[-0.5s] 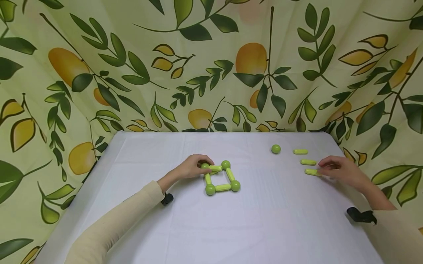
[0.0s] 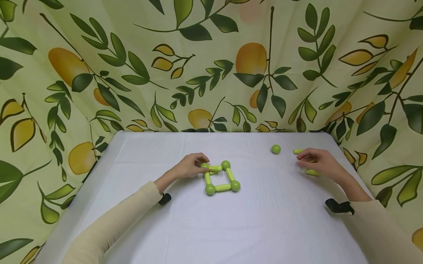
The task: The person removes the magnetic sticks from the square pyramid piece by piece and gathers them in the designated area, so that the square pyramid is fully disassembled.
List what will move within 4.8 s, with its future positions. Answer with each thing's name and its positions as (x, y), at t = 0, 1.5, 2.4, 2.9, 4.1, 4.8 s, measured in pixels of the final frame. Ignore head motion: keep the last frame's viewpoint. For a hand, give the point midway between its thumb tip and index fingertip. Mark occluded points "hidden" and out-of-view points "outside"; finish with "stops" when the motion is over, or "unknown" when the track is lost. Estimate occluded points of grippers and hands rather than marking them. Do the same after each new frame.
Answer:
lime green magnetic stick: (215, 169) (218, 168) (224, 168) (225, 164) (226, 159) (247, 147)
green magnetic ball: (205, 166) (208, 165) (217, 163) stops
left hand: (210, 167) (212, 167) (220, 163) stops
right hand: (303, 162) (239, 161) (232, 168) (230, 165) (232, 159) (253, 147)

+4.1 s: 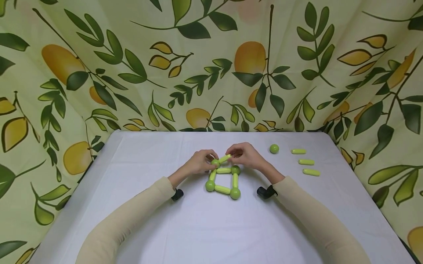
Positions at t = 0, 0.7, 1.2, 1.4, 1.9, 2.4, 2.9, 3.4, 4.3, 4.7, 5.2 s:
lime green magnetic stick: (225, 158) (245, 146) (281, 147) (297, 149) (317, 152) (316, 153) stops
right hand: (230, 159) (251, 147) (289, 148) (304, 150) (326, 153) (326, 154) (325, 154) (326, 152) (269, 155) (246, 162) (232, 170)

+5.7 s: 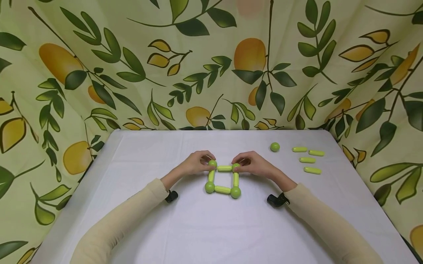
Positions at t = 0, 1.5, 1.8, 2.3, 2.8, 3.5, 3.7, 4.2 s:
lime green magnetic stick: (225, 169) (224, 166) (225, 166) (230, 169) (231, 170) (231, 169) stops
green magnetic ball: (212, 164) (213, 164) (214, 164) (220, 163) stops
left hand: (217, 166) (220, 166) (221, 167) stops

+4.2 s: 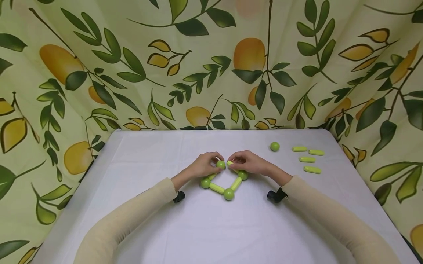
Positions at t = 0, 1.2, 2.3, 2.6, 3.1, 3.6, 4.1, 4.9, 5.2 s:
lime green magnetic stick: (233, 167) (236, 164) (277, 156) (300, 155) (325, 158) (329, 163) stops
left hand: (225, 167) (224, 166) (224, 167) (224, 167) (224, 168) (224, 167) (224, 168) (223, 169) (217, 171)
right hand: (231, 166) (238, 168) (283, 157) (308, 157) (334, 160) (338, 164) (338, 165) (315, 152) (295, 152)

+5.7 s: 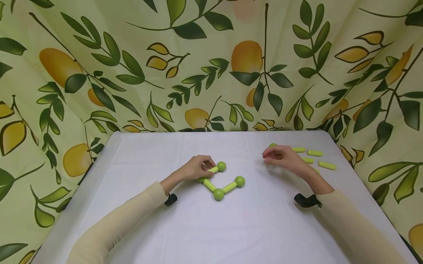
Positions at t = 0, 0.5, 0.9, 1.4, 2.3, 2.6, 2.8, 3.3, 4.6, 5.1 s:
green magnetic ball: (221, 166) (224, 166) (224, 166) (225, 166) (232, 165) (244, 159) (252, 157) (259, 157) stops
left hand: (216, 173) (217, 170) (217, 169) (218, 168) (216, 169) (216, 170) (216, 169) (216, 169) (209, 168) (212, 167)
right hand: (267, 159) (248, 164) (241, 165) (229, 167) (234, 165) (246, 160) (254, 159) (261, 157) (259, 154) (246, 160)

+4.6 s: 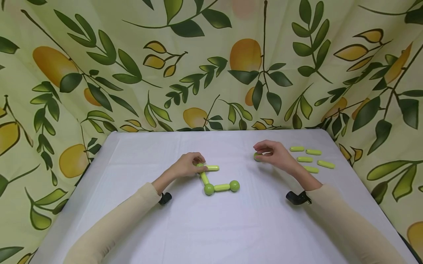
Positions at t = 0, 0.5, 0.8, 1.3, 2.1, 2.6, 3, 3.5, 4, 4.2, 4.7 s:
lime green magnetic stick: (211, 168) (217, 169) (221, 170) (222, 170) (224, 170) (242, 167) (276, 168) (325, 169) (331, 173) (331, 173) (325, 174)
green magnetic ball-and-stick frame: (213, 183) (214, 184) (214, 184) (213, 186) (211, 188) (202, 185) stops
left hand: (207, 168) (211, 167) (215, 166) (216, 167) (218, 170) (211, 167) stops
right hand: (258, 154) (245, 159) (234, 166) (223, 174) (227, 173) (245, 170) (280, 170) (331, 172) (338, 175) (338, 175) (339, 171)

